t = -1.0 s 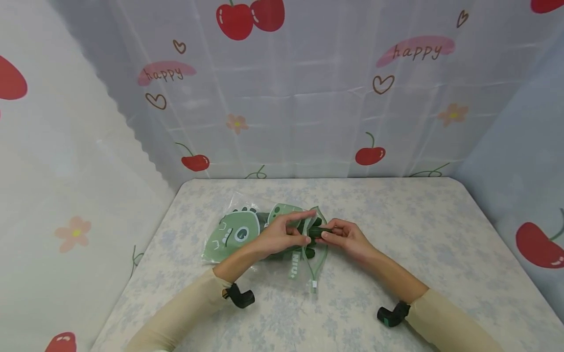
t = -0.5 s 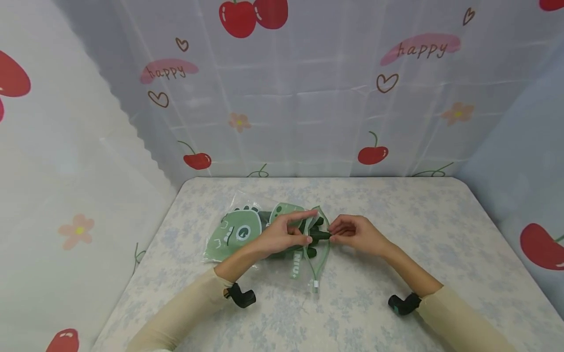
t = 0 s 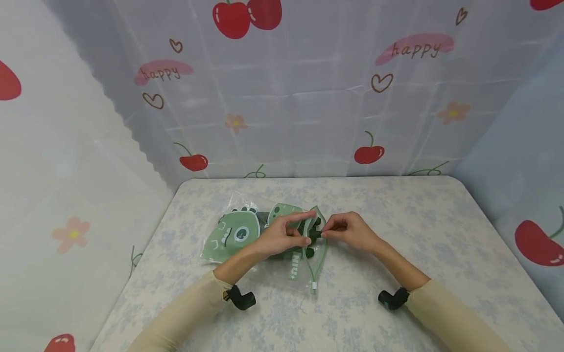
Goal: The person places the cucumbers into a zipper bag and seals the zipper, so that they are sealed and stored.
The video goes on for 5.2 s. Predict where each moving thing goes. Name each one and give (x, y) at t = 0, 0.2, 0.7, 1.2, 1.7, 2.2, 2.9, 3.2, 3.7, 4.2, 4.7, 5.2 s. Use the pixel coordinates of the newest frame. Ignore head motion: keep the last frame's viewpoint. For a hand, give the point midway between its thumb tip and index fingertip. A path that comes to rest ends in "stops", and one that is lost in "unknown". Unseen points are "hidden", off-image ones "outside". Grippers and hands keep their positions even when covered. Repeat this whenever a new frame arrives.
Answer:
left hand: (315, 227) (316, 227) (320, 228) (333, 234) (335, 256) (307, 282) (299, 288) (298, 284) (300, 280) (306, 275) (305, 280) (306, 283)
right hand: (326, 235) (320, 234) (338, 233) (358, 236) (357, 243) (337, 257) (318, 293) (317, 294) (313, 280) (314, 274) (324, 268) (330, 257)

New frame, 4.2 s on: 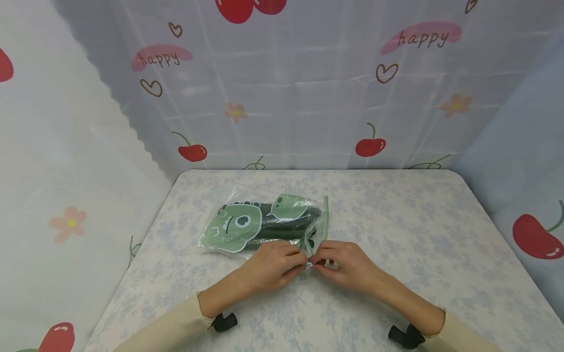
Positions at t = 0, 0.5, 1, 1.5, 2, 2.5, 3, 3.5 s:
left hand: (306, 267) (305, 272) (306, 276) (305, 277) (305, 278) (306, 279) (315, 274) unknown
right hand: (314, 267) (324, 261) (330, 250) (333, 240) (333, 228) (334, 219) (332, 204) unknown

